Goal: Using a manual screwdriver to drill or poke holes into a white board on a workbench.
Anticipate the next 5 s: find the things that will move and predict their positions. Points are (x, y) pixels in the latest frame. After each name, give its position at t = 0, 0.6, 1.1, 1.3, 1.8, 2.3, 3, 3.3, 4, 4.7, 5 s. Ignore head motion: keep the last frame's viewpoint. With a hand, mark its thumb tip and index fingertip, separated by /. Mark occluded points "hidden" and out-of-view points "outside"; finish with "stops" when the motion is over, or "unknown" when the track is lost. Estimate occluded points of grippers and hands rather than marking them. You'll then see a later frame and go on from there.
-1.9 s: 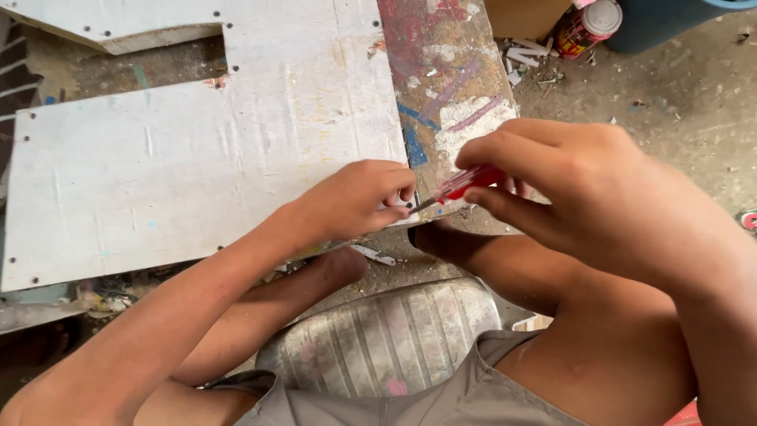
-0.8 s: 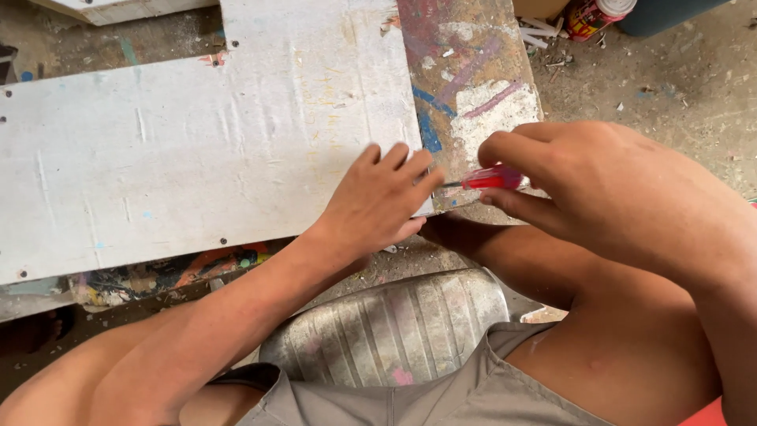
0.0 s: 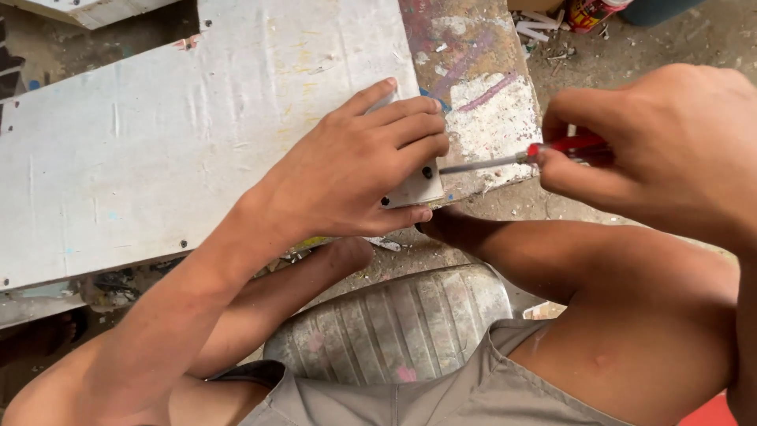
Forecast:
red screwdriver handle: (574, 150) (654, 193) (609, 194) (600, 180) (516, 231) (599, 191) (433, 259) (421, 267) (442, 215) (530, 199) (517, 203)
metal screwdriver shaft: (478, 164) (506, 225) (479, 218) (495, 203) (471, 240) (252, 214) (287, 248) (249, 258) (315, 211) (468, 192) (459, 195)
large white board: (218, 106) (202, 98) (192, 98) (220, 122) stops
left hand: (424, 214)/(439, 148) (445, 211)/(447, 135) (431, 227)/(440, 132) (417, 230)/(422, 175) (476, 253)/(436, 249) (264, 249)/(297, 236) (277, 246)/(284, 232) (240, 262)/(256, 247) (339, 241)/(336, 185) (383, 230)/(370, 180) (383, 221)/(370, 197)
right hand: (538, 154)/(570, 146) (617, 211)/(607, 215) (565, 213)/(568, 207) (561, 202)/(568, 193) (516, 255)/(502, 240) (518, 271)/(498, 247) (427, 283)/(420, 245) (416, 288)/(412, 265) (411, 246)/(426, 227) (514, 210)/(539, 208) (500, 213)/(525, 205)

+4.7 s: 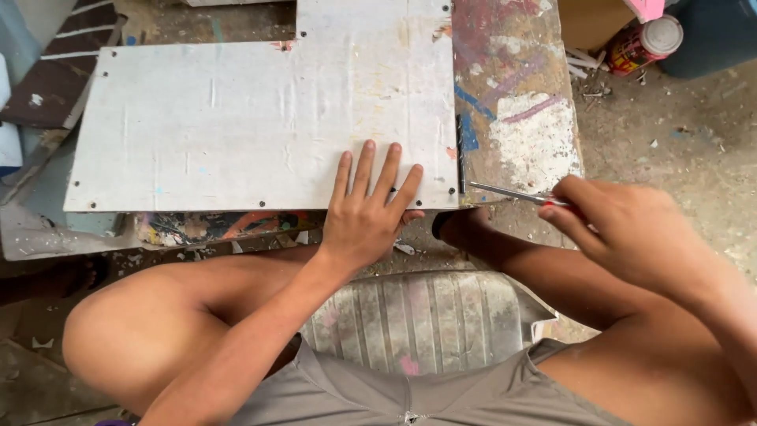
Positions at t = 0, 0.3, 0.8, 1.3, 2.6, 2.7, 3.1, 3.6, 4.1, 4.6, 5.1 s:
red screwdriver handle: (564, 207) (550, 211) (546, 213) (541, 202) (519, 215) hidden hidden hidden hidden hidden hidden
metal screwdriver shaft: (506, 193) (496, 197) (493, 198) (486, 194) (477, 208) (478, 206) (456, 224) (447, 225) (446, 222) (453, 223) (452, 221)
large white board: (298, 98) (298, 98) (298, 98) (298, 98) (299, 99) (296, 96) (286, 100) (281, 100) (280, 102) (280, 102) (287, 95)
left hand: (425, 213)/(421, 166) (428, 204)/(418, 182) (400, 210)/(408, 214) (388, 193)/(424, 213) (413, 194)/(450, 211) (411, 197)/(447, 214) (400, 212)/(428, 239) (396, 213)/(428, 244) (394, 215)/(427, 244) (396, 215)/(433, 236) (403, 213)/(432, 237)
right hand: (548, 214)/(571, 217) (533, 217)/(557, 215) (528, 215)/(543, 217) (518, 202)/(531, 203) (496, 214)/(521, 219) (497, 211)/(524, 218) (467, 243)/(496, 247) (460, 242)/(477, 242) (455, 239)/(475, 236) (462, 242)/(484, 242) (461, 234)/(485, 239)

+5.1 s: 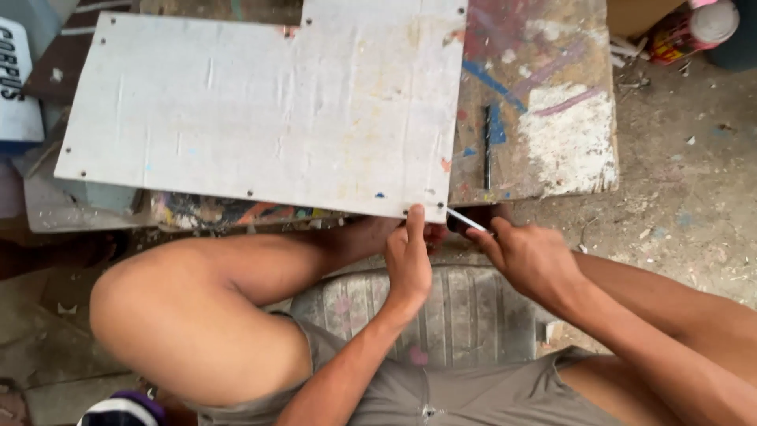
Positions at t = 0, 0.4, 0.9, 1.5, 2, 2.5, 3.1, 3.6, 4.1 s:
red screwdriver handle: hidden hidden hidden hidden (462, 212) (502, 186) (555, 151) (594, 143) (572, 134)
metal screwdriver shaft: (466, 220) (454, 227) (463, 230) (473, 228) (416, 191) (394, 211) (521, 111) (567, 105) (522, 93)
small black screw: (440, 205) (440, 205) (440, 205) (440, 205) hidden hidden (516, 147) (533, 145) (548, 144)
left hand: (416, 212)/(444, 236) (417, 211)/(420, 239) (419, 208)/(425, 232) (418, 210)/(428, 234) (418, 212)/(427, 235) (420, 216)/(426, 248) (433, 223)/(445, 236) (445, 224)/(459, 232) (465, 241)/(476, 246)
right hand: (474, 234)/(499, 240) (456, 240)/(472, 246) (463, 238)/(498, 254) (471, 231)/(509, 248) (442, 216)/(459, 206) (427, 216)/(453, 222) (533, 152)/(571, 175) (577, 139)/(593, 148) (558, 134)/(569, 127)

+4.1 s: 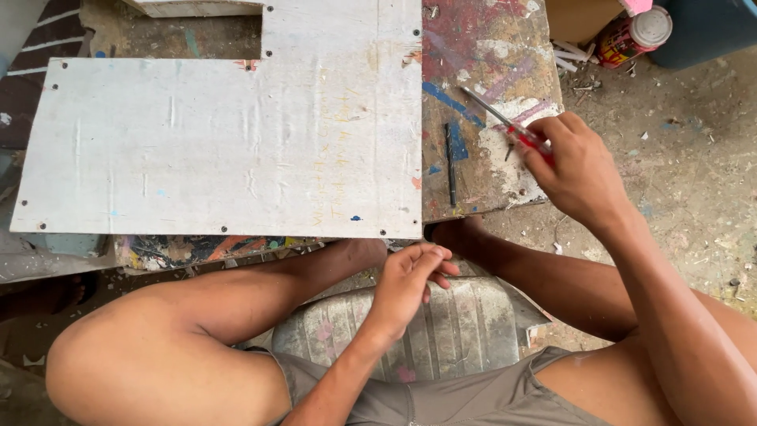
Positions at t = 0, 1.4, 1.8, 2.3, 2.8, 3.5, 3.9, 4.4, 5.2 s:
red screwdriver handle: (535, 144) (460, 255) (469, 256) (555, 207) (550, 131) (477, 149) stops
metal screwdriver shaft: (485, 106) (383, 247) (382, 249) (450, 215) (502, 132) (437, 101) stops
black drill bit: (451, 164) (451, 164) (451, 164) (451, 164) (451, 164) (453, 168) (457, 201) (444, 226) (417, 230)
left hand: (440, 255)/(452, 259) (392, 253)/(399, 247) (390, 257)/(395, 252) (443, 254)/(435, 215) (469, 278)/(479, 267) (402, 288)/(389, 288) (349, 257)/(345, 277) (374, 253)/(373, 261) (383, 229)/(397, 218)
right hand: (521, 146)/(531, 138) (458, 266)/(448, 254) (469, 264)/(460, 253) (541, 205)/(563, 195) (531, 126)/(541, 120) (450, 191)/(472, 195) (478, 214)/(478, 199) (453, 252)/(469, 237) (412, 240)/(465, 253)

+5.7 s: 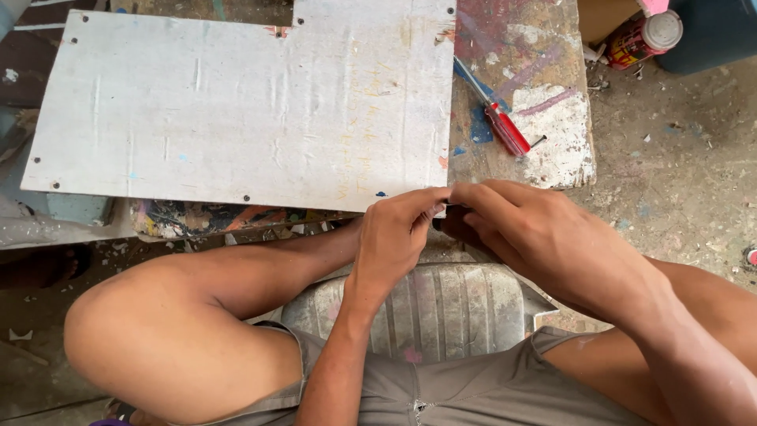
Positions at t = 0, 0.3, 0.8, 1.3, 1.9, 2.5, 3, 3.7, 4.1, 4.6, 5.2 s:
black drill bit: (451, 204) (455, 206) hidden hidden hidden (452, 206) (467, 198) (452, 202) (443, 206) (451, 204) hidden
left hand: (429, 211)/(450, 191) (426, 200)/(436, 170) (459, 220)/(477, 208) (457, 209)/(462, 196) (455, 200)/(464, 195) (423, 188)/(428, 161) (450, 212)/(466, 191) (446, 204)/(453, 196) (392, 183)/(401, 167) (369, 164)/(376, 153) (356, 171)/(367, 158)
right hand: (463, 231)/(457, 209) (452, 219)/(498, 232) (458, 218)/(487, 212) (449, 195)/(480, 213) (452, 204)/(488, 221) (458, 205)/(502, 220) (479, 215)/(466, 189) (444, 215)/(450, 184) (453, 220)/(467, 206) (466, 205)/(473, 202) (457, 212)/(450, 206)

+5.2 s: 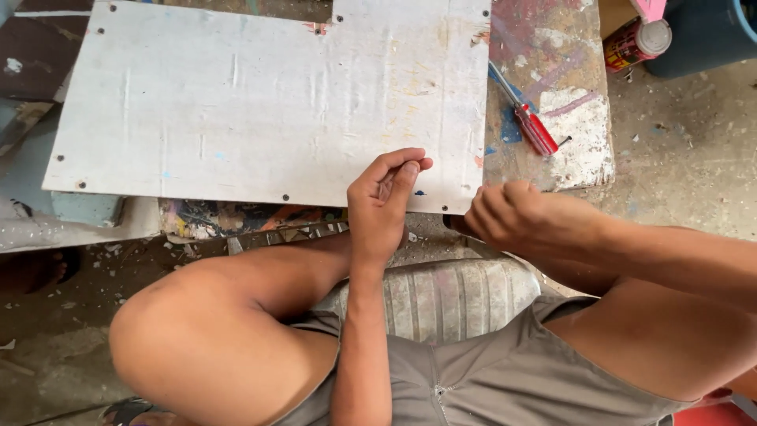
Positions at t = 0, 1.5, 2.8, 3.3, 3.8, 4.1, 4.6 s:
black drill bit: hidden hidden hidden hidden (479, 199) (525, 164) (500, 195)
left hand: (413, 164)/(423, 151) (376, 158)/(396, 143) (374, 165)/(392, 149) (372, 159)/(390, 145) (373, 164)/(387, 148) (377, 168)/(391, 158) (485, 201)/(499, 185)
right hand: (503, 204)/(494, 198) (488, 203)/(489, 214) (516, 195)/(520, 213) (494, 194)/(513, 199) (478, 193)/(495, 215) (501, 142)/(520, 172) (508, 201)/(526, 203)

